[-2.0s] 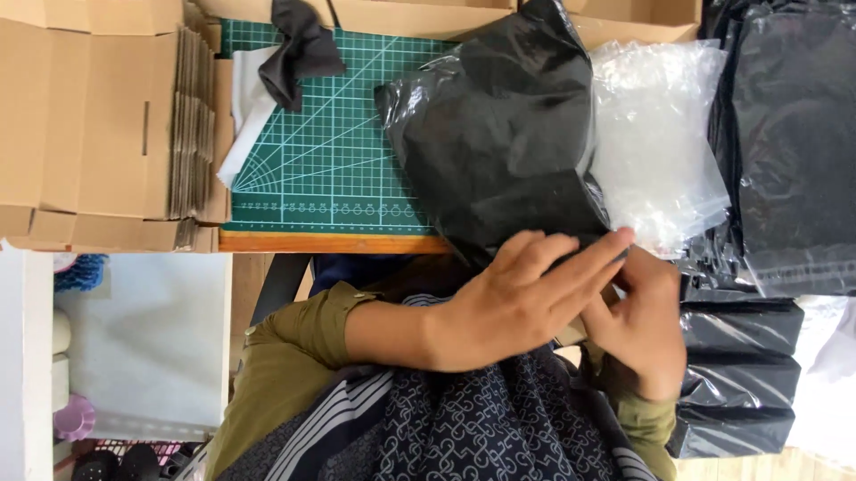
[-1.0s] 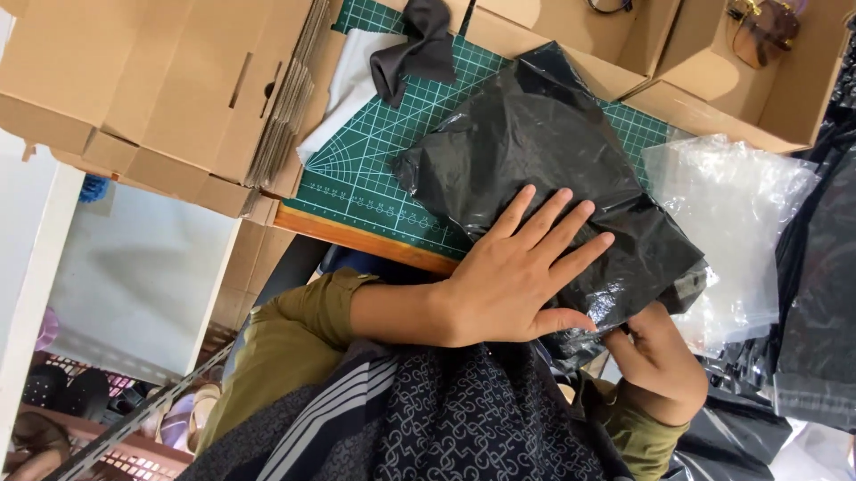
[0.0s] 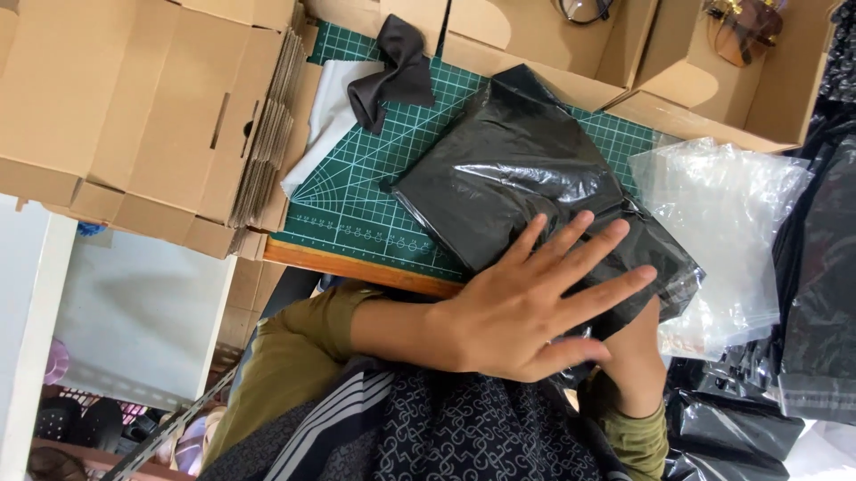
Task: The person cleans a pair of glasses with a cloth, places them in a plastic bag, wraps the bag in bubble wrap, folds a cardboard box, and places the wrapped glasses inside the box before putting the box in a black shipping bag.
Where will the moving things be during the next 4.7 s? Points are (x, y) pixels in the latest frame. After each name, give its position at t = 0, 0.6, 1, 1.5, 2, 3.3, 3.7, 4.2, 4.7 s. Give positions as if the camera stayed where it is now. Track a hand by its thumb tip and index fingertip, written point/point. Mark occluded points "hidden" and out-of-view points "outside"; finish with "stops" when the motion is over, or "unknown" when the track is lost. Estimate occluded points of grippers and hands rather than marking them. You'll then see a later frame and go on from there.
black plastic shipping bag: (542, 200) (551, 244) (561, 248) (540, 251) (529, 261) (546, 259) (553, 256) (553, 273) (608, 312)
left hand: (606, 353)/(646, 273) (496, 274)/(492, 223) (499, 275)/(496, 215) (426, 311)/(465, 246) (444, 316)/(437, 205) (498, 298)/(505, 201) (509, 292)/(505, 198) (485, 301)/(508, 216) (564, 354)/(592, 281)
right hand: (553, 275)/(556, 235) (623, 294)/(649, 242) (482, 352)/(496, 295) (534, 330)/(535, 281) (570, 318)/(578, 266) (658, 245)/(665, 236) (587, 301)/(589, 232) (601, 274)/(601, 241) (666, 288)/(744, 286)

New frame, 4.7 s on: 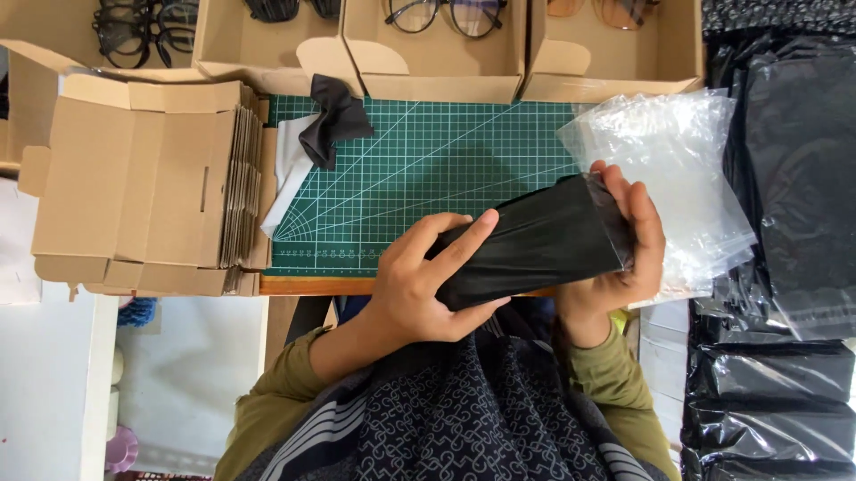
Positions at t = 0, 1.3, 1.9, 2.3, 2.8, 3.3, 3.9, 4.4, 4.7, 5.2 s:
black plastic shipping bag: (532, 243) (776, 387) (826, 347) (831, 350) hidden hidden hidden hidden hidden hidden
rimless tinted sunglasses with gold bridge: (599, 9) (599, 9) (599, 9) (599, 9) (599, 9) (599, 9) outside outside (501, 80) (488, 165)
left hand: (508, 294)/(497, 214) outside/(747, 389) (646, 300)/(669, 260) (641, 320)/(687, 289) (567, 269)/(590, 240) (470, 246)/(474, 196) (469, 230)/(472, 187) (494, 225)/(502, 185) (434, 133)/(436, 109) (462, 159)/(468, 142)
right hand: (583, 212)/(642, 186) (704, 396)/(796, 427) (836, 357)/outside (820, 346)/outside (691, 311)/(712, 293) (641, 6)/outside outside outside (545, 49)/(532, 74) (507, 149)/(495, 149)

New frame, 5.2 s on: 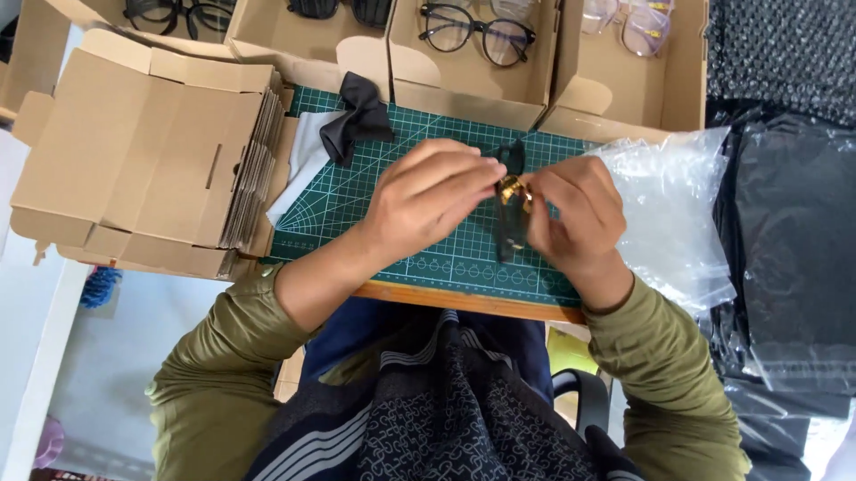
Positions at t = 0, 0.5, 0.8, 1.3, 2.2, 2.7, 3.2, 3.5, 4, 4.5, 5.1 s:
rimless tinted sunglasses with gold bridge: (512, 195) (511, 175) (502, 161) (490, 157) (492, 149) (489, 155) (475, 139) (481, 136) (484, 131) (486, 138) (482, 166)
left hand: (491, 186)/(502, 171) (484, 174)/(490, 159) (474, 152)/(482, 147) (468, 152)/(480, 153) (409, 168)/(417, 166) (417, 176)/(425, 174) (380, 165)/(390, 162) (384, 165)/(382, 158) (400, 163)/(398, 162) (394, 165)/(397, 163) (392, 161)/(397, 161)
right hand: (537, 183)/(524, 181) (552, 157)/(547, 150) (586, 167)/(575, 171) (547, 172)/(533, 161) (556, 150)/(536, 146) (534, 162)/(516, 159) (571, 166)/(573, 174) (587, 155)/(591, 165) (578, 160)/(585, 167) (582, 163)/(587, 172) (591, 157)/(593, 157)

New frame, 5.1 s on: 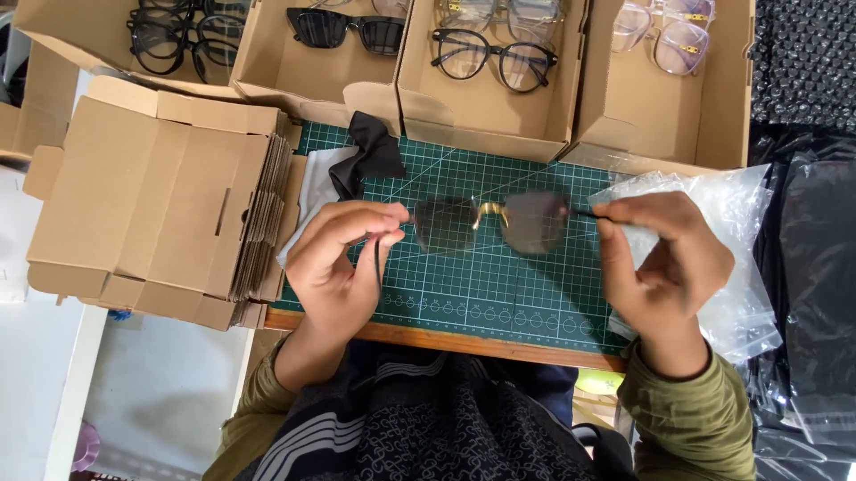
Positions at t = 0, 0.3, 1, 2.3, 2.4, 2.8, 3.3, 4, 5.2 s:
rimless tinted sunglasses with gold bridge: (491, 219) (498, 281) (494, 242) (487, 196) (489, 194) (501, 189) (478, 229) (502, 255) (562, 288)
left hand: (392, 224)/(397, 226) (397, 231)/(405, 208) (383, 212)/(391, 175) (395, 225)/(400, 219) (396, 228)/(401, 224) (397, 234)/(411, 231) (413, 277)/(409, 280) (512, 334)/(517, 323) (447, 287)/(466, 285)
right hand: (611, 217)/(614, 215) (590, 214)/(575, 210) (565, 210)/(567, 182) (602, 222)/(613, 227) (602, 226)/(615, 236) (617, 238)/(632, 257) (546, 231)/(575, 232) (520, 350)/(521, 332) (732, 217)/(705, 220)

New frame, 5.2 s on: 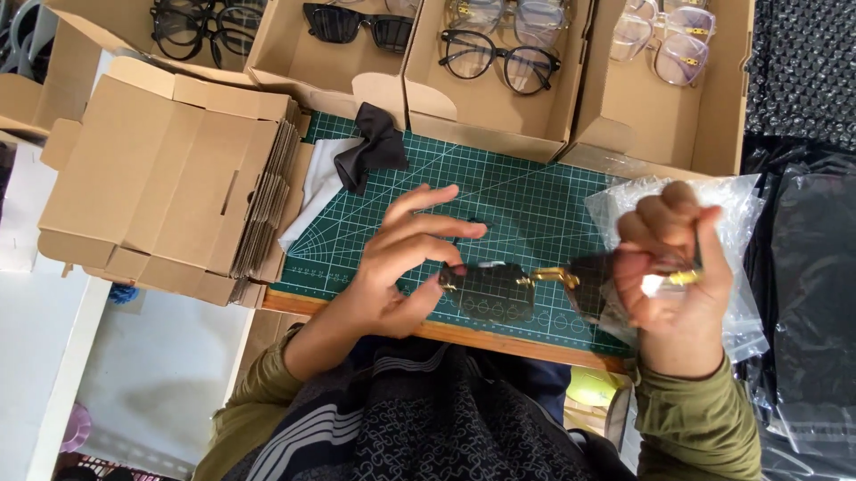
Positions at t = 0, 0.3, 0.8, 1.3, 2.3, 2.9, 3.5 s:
rimless tinted sunglasses with gold bridge: (548, 279) (531, 281) (515, 244) (491, 267) (481, 214) (438, 240) (420, 212)
left hand: (438, 273)/(456, 273) (424, 229)/(442, 233) (411, 206)/(433, 207) (397, 208)/(418, 203) (392, 215)/(396, 213) (515, 336)/(499, 287) (457, 294)/(464, 281)
right hand: (713, 216)/(688, 218) (630, 196)/(616, 217) (600, 182)/(578, 197) (605, 198)/(593, 214) (589, 268)/(595, 260) (507, 308)/(515, 299) (474, 333)/(483, 301)

